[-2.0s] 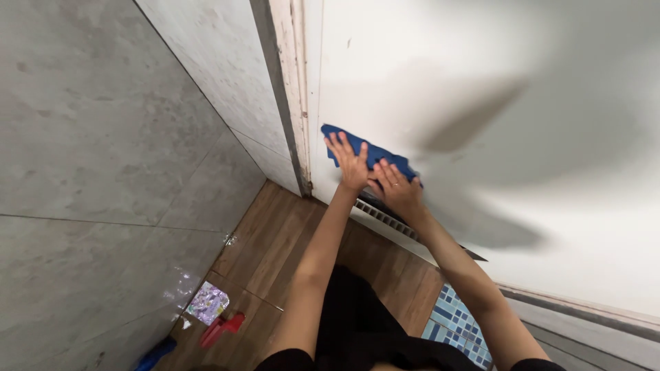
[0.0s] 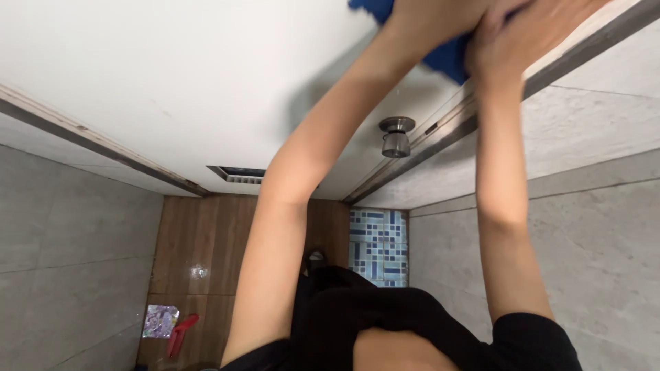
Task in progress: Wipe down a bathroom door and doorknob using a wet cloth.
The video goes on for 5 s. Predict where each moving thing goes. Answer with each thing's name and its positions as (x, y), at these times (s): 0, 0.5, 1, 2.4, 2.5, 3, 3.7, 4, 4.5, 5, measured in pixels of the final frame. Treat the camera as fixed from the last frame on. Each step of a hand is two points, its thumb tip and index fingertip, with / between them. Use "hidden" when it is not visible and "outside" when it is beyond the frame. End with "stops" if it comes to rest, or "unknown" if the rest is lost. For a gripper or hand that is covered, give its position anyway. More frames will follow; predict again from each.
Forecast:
blue cleaning cloth: hidden (412, 63) (365, 34) (302, 57) (285, 80) (293, 139) (293, 161) (298, 162) (337, 152) (365, 139)

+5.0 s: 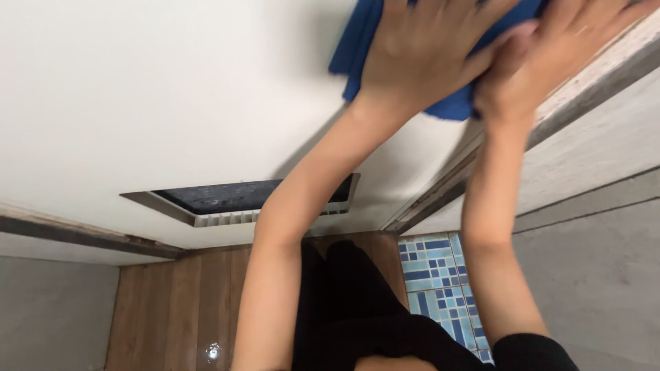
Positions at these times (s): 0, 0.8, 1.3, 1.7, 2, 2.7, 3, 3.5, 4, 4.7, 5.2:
blue cleaning cloth: (443, 41) (416, 134) (245, 75) (23, 151) (20, 197) (166, 244) (180, 245) (145, 233) (209, 152) (375, 111) (376, 181)
right hand: (511, 44)/outside (425, 147)/(460, 122) (255, 100)/(268, 36) outside outside (167, 261)/(137, 262) (190, 261)/(158, 270) (159, 243)/(120, 237) (244, 160)/(230, 140) (397, 136)/(443, 85) (388, 186)/(420, 166)

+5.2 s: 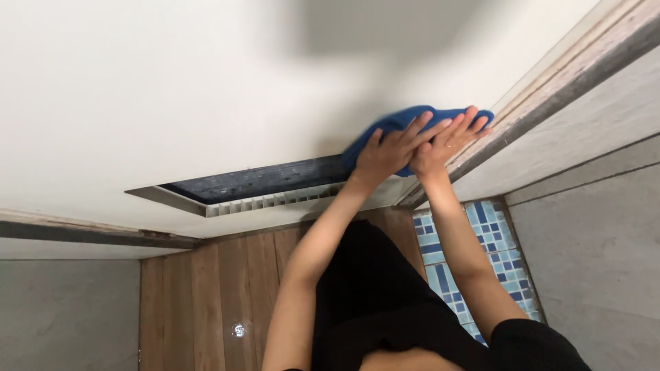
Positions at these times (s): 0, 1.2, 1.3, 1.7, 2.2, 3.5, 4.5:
blue cleaning cloth: (412, 134) (434, 187) (422, 192) (442, 164) (445, 151) (288, 235) (49, 221)
left hand: (423, 135)/(446, 122) (434, 196)/(447, 184) (424, 199)/(435, 187) (442, 173)/(460, 160) (450, 159)/(471, 152) (291, 240)/(288, 232) (104, 213)/(46, 220)
right hand: (425, 139)/(464, 111) (437, 201)/(476, 183) (425, 202)/(462, 187) (449, 176)/(486, 159) (435, 176)/(479, 148) (313, 234)/(294, 234) (80, 224)/(27, 229)

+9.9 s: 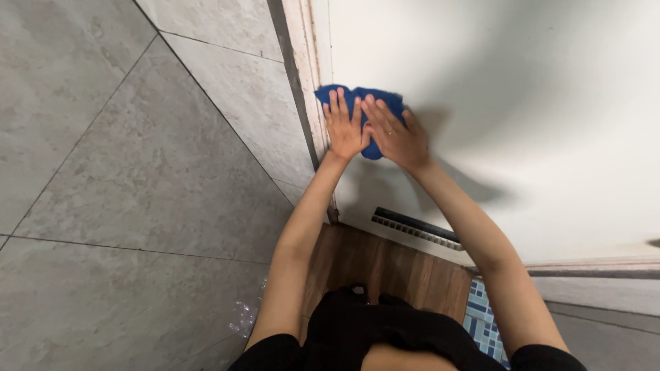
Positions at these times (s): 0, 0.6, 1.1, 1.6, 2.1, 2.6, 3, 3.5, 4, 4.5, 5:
blue cleaning cloth: (361, 115) (479, 160) (593, 203) (619, 264) (651, 325) outside (625, 249) (631, 241) (623, 246) (609, 257) (630, 242)

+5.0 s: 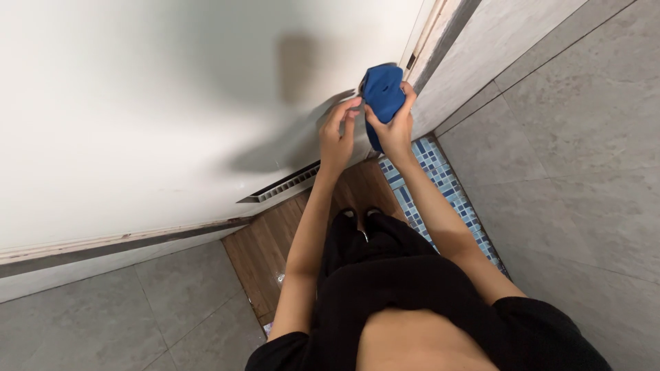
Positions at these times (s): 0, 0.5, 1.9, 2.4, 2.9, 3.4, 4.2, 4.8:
blue cleaning cloth: (383, 98) (386, 105) (411, 114) (404, 117) (404, 103) (389, 126) (396, 96) (438, 135)
left hand: (352, 113)/(357, 97) (358, 110)/(358, 94) (380, 122)/(386, 95) (372, 121)/(384, 96) (363, 123)/(371, 113) (367, 122)/(379, 96) (357, 121)/(372, 102) (415, 139)/(411, 118)
right hand: (367, 106)/(401, 81) (380, 116)/(406, 85) (407, 111)/(418, 98) (402, 113)/(414, 98) (403, 111)/(390, 106) (392, 112)/(393, 100) (403, 92)/(400, 70) (454, 121)/(433, 116)

